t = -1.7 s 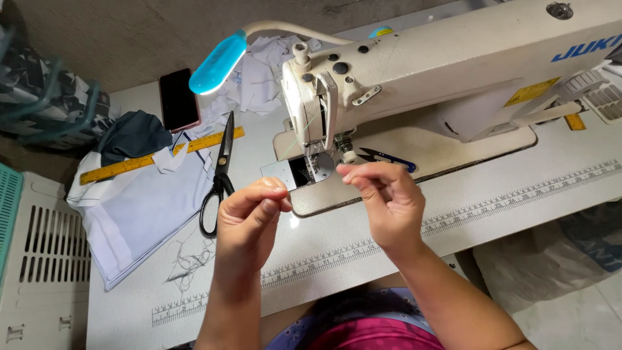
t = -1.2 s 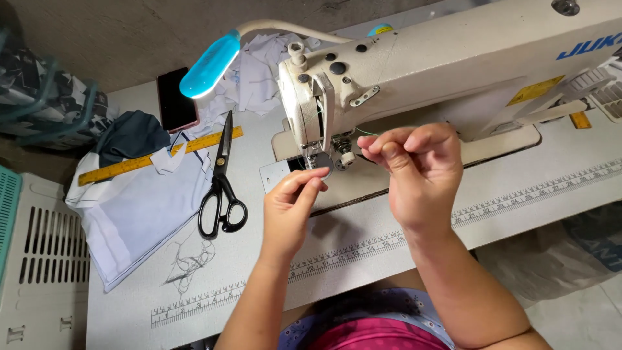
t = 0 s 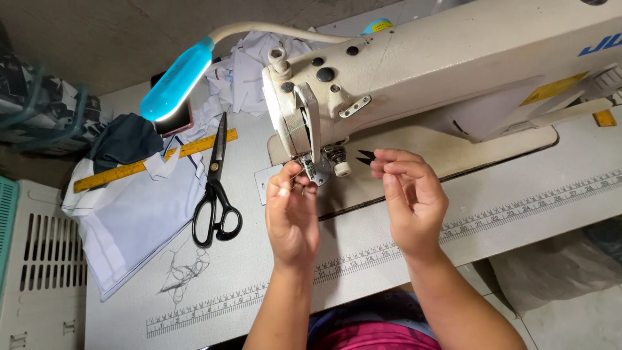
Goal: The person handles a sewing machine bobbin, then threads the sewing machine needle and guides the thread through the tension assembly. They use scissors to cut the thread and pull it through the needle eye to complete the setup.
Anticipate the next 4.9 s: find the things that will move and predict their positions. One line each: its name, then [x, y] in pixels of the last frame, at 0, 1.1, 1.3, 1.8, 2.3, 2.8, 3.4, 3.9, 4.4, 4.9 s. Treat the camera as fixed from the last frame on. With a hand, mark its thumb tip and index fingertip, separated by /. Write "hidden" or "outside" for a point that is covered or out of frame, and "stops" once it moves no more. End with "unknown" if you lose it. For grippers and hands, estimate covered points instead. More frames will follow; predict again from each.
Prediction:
green sewing thread: [296, 146] [285, 176] [284, 178] [285, 181] [292, 128] [242, 156] [220, 178] [194, 210] [238, 213] [290, 270]
left hand: [286, 187]/[288, 187] [252, 182]/[253, 182] [251, 186]/[252, 187] [264, 191]/[263, 190] [293, 149]/[282, 135] [181, 210]/[183, 209] [108, 243]/[112, 246] [33, 282]/[44, 292] [128, 296]/[139, 297] [290, 276]/[285, 274]
right hand: [390, 173]/[385, 170] [379, 175]/[372, 172] [376, 175]/[370, 172] [335, 162]/[328, 163] [370, 172]/[357, 170] [398, 190]/[388, 184] [395, 196]/[386, 189] [396, 192]/[386, 186] [389, 195]/[378, 189] [343, 240]/[334, 237]

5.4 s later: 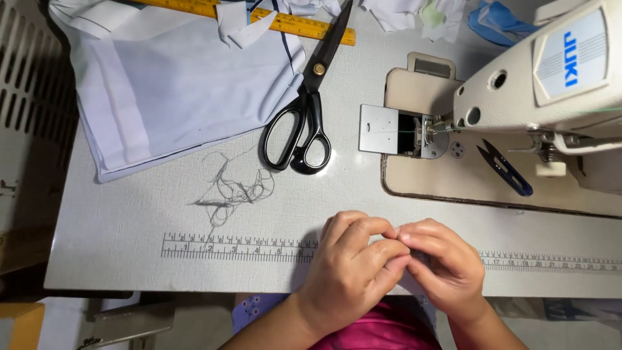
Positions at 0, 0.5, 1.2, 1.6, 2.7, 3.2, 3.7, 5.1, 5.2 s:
green sewing thread: [400, 243] [413, 245] [430, 263] [461, 264] [524, 224] outside outside outside outside
left hand: [408, 254]/[402, 249] [402, 251]/[398, 250] [422, 263]/[425, 262] [459, 270]/[467, 269] [539, 232]/[550, 229] outside outside outside/[615, 161] [620, 165]/[606, 158]
right hand: [403, 255]/[402, 239] [432, 224]/[432, 225] [436, 272]/[453, 236] [453, 267]/[452, 266] [506, 235]/[516, 229] [491, 225]/[499, 222] [489, 226]/[494, 221] stops

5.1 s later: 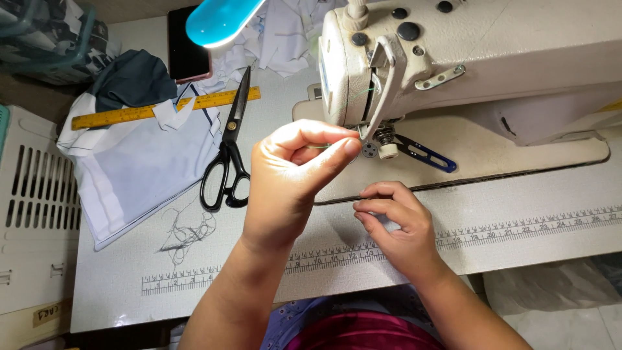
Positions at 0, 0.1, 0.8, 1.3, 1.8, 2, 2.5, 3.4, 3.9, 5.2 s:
green sewing thread: [359, 134] [356, 130] [343, 113] [345, 129] [348, 135] [353, 132] [356, 128] [346, 120] [347, 108] [357, 147]
left hand: [355, 147]/[347, 141] [352, 143]/[347, 140] [332, 124]/[330, 128] [343, 136]/[336, 138] [344, 145]/[340, 146] [350, 149]/[343, 137] [353, 146]/[352, 135] [324, 133]/[334, 130] [324, 129]/[333, 128] [340, 190]/[339, 160]
right hand: [359, 211]/[355, 208] [359, 212]/[356, 209] [361, 213]/[358, 206] [362, 209]/[359, 206] [361, 131]/[358, 129] [367, 123]/[364, 133] [369, 129]/[365, 137] [443, 145]/[445, 136] [363, 200]/[356, 194] [356, 181]/[346, 195]

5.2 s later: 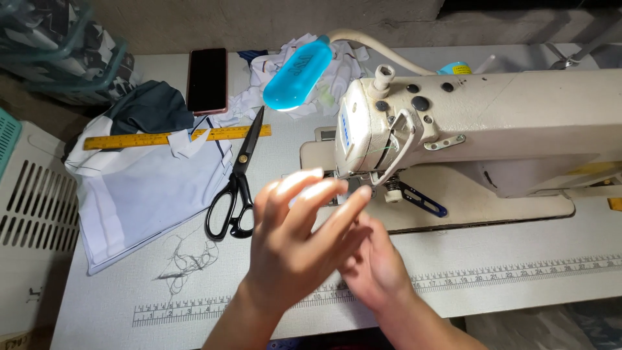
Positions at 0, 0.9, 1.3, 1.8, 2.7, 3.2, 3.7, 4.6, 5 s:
green sewing thread: [369, 185] [375, 292] [364, 329] [338, 197] [346, 188] [346, 192] [344, 190] stops
left hand: [364, 222]/[364, 196] [358, 321]/[362, 313] [355, 338]/[355, 332] [333, 205]/[336, 199] [340, 192]/[340, 188] [342, 197]/[343, 190] [341, 193]/[339, 188] [339, 188]/[338, 193] [341, 187]/[339, 190]
right hand: [361, 215]/[351, 227] [396, 316]/[393, 322] [375, 319]/[377, 325] [382, 242]/[379, 238] [349, 199]/[348, 193] [349, 197]/[349, 192] [351, 185]/[356, 184] [354, 189]/[357, 190] [357, 183]/[362, 187]

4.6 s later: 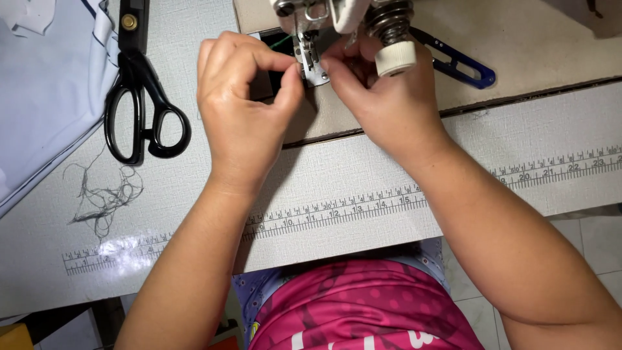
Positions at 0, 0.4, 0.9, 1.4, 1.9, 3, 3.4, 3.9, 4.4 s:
blue thread snips: [455, 62] [455, 62] [455, 62] [455, 62] [455, 62] [397, 156] [393, 156] [399, 154] [455, 92]
green sewing thread: [294, 60] [301, 56] [302, 47] [307, 50] [305, 49] [349, 138] [346, 138] [351, 138] [330, 144]
left hand: [294, 62]/[289, 73] [298, 59]/[294, 67] [296, 51]/[291, 60] [296, 54]/[296, 65] [296, 51]/[294, 58] [347, 141]/[343, 133] [347, 143]/[343, 139] [348, 140]/[344, 136] [333, 144]/[330, 142]
right hand: [326, 60]/[331, 61] [332, 47]/[340, 54] [329, 46]/[346, 61] [335, 46]/[340, 44] [333, 46]/[343, 48] [368, 168]/[372, 124] [363, 165]/[364, 133] [367, 169]/[373, 126] [375, 164]/[377, 145]

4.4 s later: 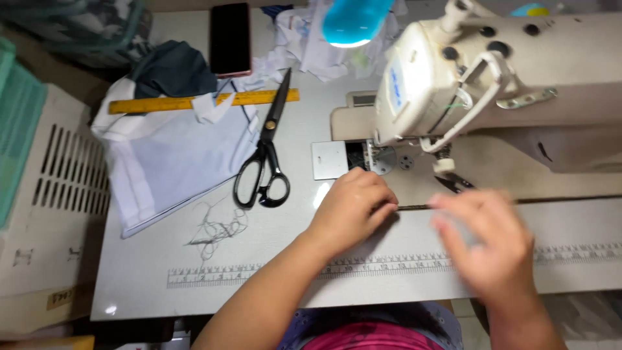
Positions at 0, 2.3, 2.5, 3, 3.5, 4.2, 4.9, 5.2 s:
large black tailor scissors: [267, 139] [421, 324] [465, 286] [465, 267] [475, 270] [548, 240] [531, 156] [539, 153]
green sewing thread: [395, 205] [396, 188] [400, 191] [399, 201] [391, 203] [395, 192] [377, 173] [394, 190]
left hand: [397, 205]/[394, 204] [396, 192]/[397, 187] [398, 197]/[401, 190] [393, 206]/[400, 202] [393, 210]/[391, 206] [389, 198]/[395, 194] [374, 175]/[377, 174] [390, 188]/[391, 188]
right hand: [432, 214]/[435, 203] [427, 347]/[414, 309] [444, 344]/[472, 276] [451, 317]/[483, 264] [470, 312]/[496, 270] [529, 290]/[572, 247] [542, 191]/[547, 160] [411, 202]/[403, 192]

